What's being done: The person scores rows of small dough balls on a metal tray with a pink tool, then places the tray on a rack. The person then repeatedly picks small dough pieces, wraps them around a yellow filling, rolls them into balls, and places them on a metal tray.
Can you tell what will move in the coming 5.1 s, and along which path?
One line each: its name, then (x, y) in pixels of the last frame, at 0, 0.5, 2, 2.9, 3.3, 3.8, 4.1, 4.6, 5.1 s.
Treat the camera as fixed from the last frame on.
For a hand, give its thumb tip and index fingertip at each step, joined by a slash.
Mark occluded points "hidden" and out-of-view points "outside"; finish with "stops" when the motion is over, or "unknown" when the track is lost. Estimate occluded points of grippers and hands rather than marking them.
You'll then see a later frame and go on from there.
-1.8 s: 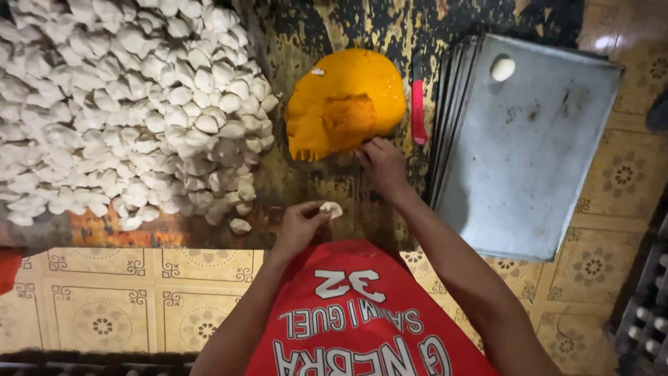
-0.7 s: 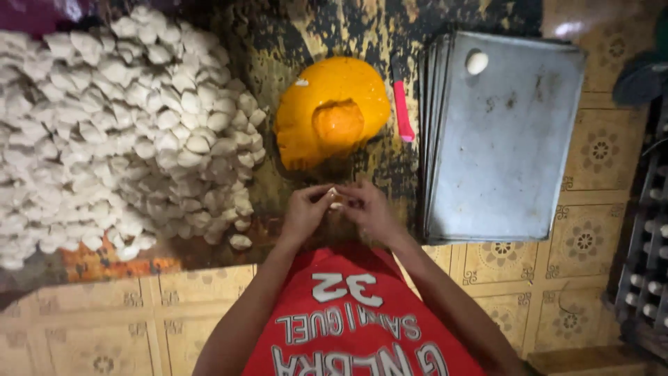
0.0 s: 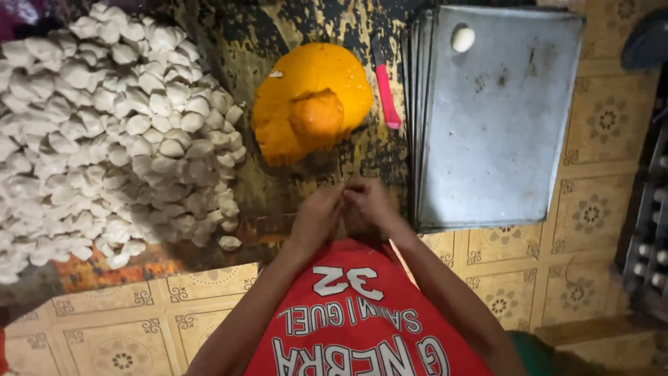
white dough piece: (342, 195) (335, 193) (461, 61) stops
white dough piece: hidden hidden (269, 177) (308, 175) (313, 190) (328, 195) (335, 194) (333, 185) (453, 104)
left hand: (343, 203)/(344, 184) (331, 191)/(323, 165) (269, 185)/(262, 173) (308, 177)/(308, 170) (317, 195)/(314, 175) (328, 193)/(329, 182) (335, 196)/(339, 183) (328, 186)/(324, 162) (368, 169)/(367, 150)
right hand: (341, 194)/(339, 187) (347, 186)/(349, 174) (333, 163)/(331, 153) (323, 204)/(308, 180) (320, 195)/(319, 179) (332, 196)/(329, 184) (338, 193)/(336, 189) (338, 182)/(340, 173) (444, 109)/(445, 101)

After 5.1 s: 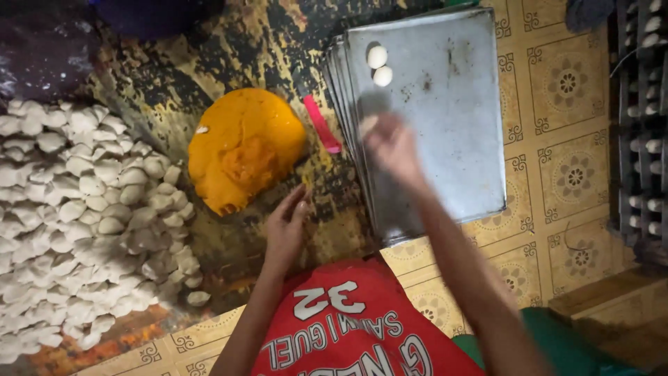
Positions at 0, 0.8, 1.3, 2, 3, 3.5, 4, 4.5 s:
white dough piece: (368, 125) (386, 59) stops
white dough piece: hidden hidden (265, 269) (265, 217) (285, 237) (292, 229) (292, 224) (397, 79)
left hand: (302, 205)/(299, 186) (147, 179)/(134, 175) (268, 278)/(266, 268) (260, 225)/(260, 217) (280, 234)/(282, 226) (295, 247)/(285, 221) (286, 223)/(277, 206) (301, 210)/(301, 196)
right hand: (359, 133)/(360, 124) (309, 205)/(310, 200) (274, 184)/(275, 176) (279, 244)/(268, 230) (287, 239)/(282, 232) (292, 233)/(290, 223) (298, 230)/(295, 213) (399, 77)/(401, 70)

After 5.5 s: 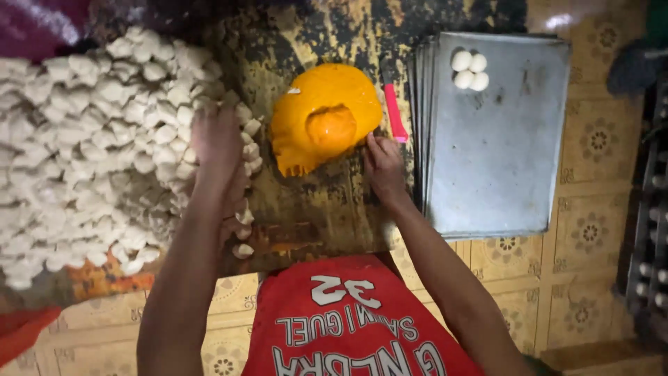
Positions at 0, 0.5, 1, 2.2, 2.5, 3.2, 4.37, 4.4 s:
white dough piece: hidden (295, 186) (332, 189) (352, 203) (355, 203) (369, 195) (487, 71) (487, 71)
white dough piece: hidden hidden hidden hidden hidden hidden (269, 146) (278, 158)
left hand: (229, 124)/(232, 111) (296, 192)/(285, 176) (330, 200)/(330, 187) (353, 204)/(355, 195) (357, 209)/(360, 195) (366, 188)/(357, 175) (270, 146)/(263, 141) (281, 161)/(274, 152)
right hand: (364, 151)/(367, 139) (359, 164)/(365, 164) (339, 193)/(345, 191) (360, 210)/(356, 203) (357, 202)/(355, 196) (382, 194)/(382, 177) (382, 173)/(379, 165) (380, 168)/(379, 157)

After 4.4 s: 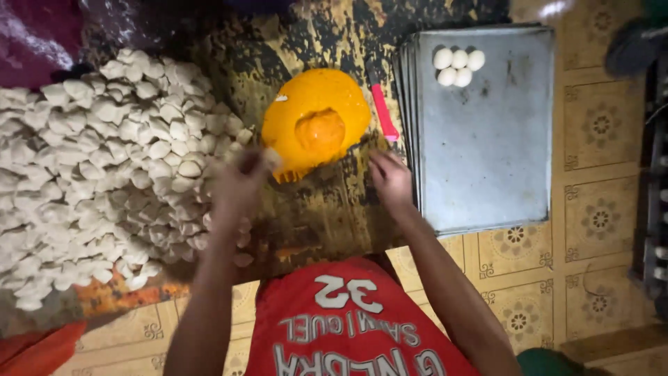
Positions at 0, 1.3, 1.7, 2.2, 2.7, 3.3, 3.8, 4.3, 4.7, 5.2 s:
white dough piece: (271, 160) (337, 201) (323, 201) (337, 200) (352, 199) (377, 187) (478, 76) stops
white dough piece: hidden hidden hidden hidden hidden hidden hidden hidden (314, 222) (331, 188)
left hand: (274, 162)/(267, 154) (342, 215)/(339, 197) (328, 211)/(325, 193) (342, 201)/(341, 190) (353, 211)/(351, 186) (376, 187)/(375, 177) (348, 190)/(347, 181) (219, 120)/(217, 116) (319, 230)/(314, 218) (333, 197)/(330, 189)
right hand: (374, 163)/(372, 152) (340, 206)/(340, 195) (334, 212)/(327, 195) (346, 202)/(338, 191) (349, 202)/(348, 194) (384, 183)/(384, 170) (481, 68)/(480, 64) (376, 186)/(375, 179) (349, 149)/(350, 139) (343, 187)/(341, 185)

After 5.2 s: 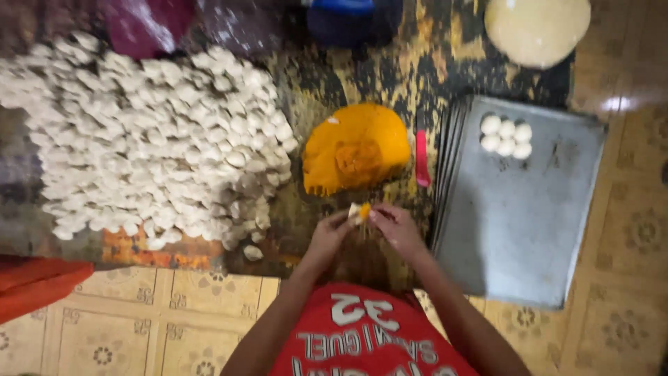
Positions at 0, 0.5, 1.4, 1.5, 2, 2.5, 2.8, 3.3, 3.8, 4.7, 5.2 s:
white dough piece: (357, 213) (352, 226) (361, 234) (363, 232) (364, 221) (424, 220) (558, 141) (544, 139) stops
white dough piece: hidden hidden hidden hidden hidden hidden hidden hidden (315, 216) (354, 215) (351, 222)
left hand: (357, 222)/(356, 214) (354, 237)/(358, 221) (363, 236)/(367, 228) (364, 233)/(367, 225) (361, 228)/(366, 208) (412, 224)/(416, 210) (414, 220)/(415, 207) (295, 149)/(293, 143) (315, 219)/(317, 211) (355, 217)/(354, 209) (350, 230)/(352, 214)
right hand: (369, 215)/(367, 213) (357, 228)/(361, 217) (366, 237)/(364, 230) (367, 234)/(367, 227) (365, 224)/(367, 220) (426, 217)/(427, 213) (558, 143)/(561, 136) (474, 190)/(474, 188) (394, 176)/(399, 163) (370, 224)/(366, 211) (353, 226)/(354, 207)

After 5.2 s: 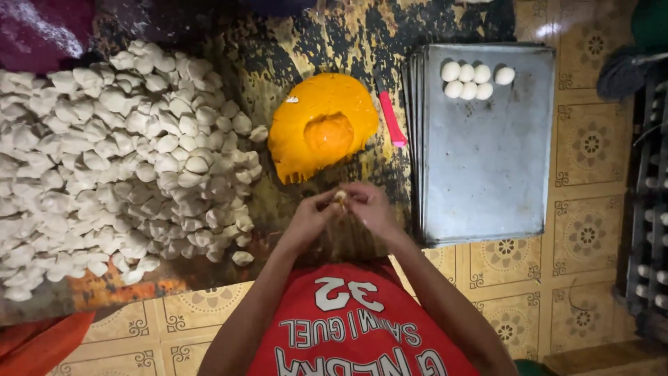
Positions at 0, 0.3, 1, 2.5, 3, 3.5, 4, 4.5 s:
white dough piece: (340, 200) (345, 200) (356, 202) (509, 90) stops
white dough piece: (258, 134) (258, 134) (258, 134) (264, 131) (318, 228) (348, 174) (344, 196) (349, 198)
left hand: (341, 207)/(338, 191) (347, 206)/(348, 193) (356, 214)/(355, 189) (268, 135)/(259, 132) (327, 239)/(322, 220) (355, 179)/(350, 174) (351, 203)/(349, 189) (350, 203)/(350, 191)
right hand: (343, 203)/(340, 184) (348, 199)/(348, 194) (356, 209)/(355, 198) (394, 170)/(395, 169) (363, 150)/(363, 140) (362, 194)/(353, 173) (352, 207)/(351, 193) (356, 201)/(350, 191)

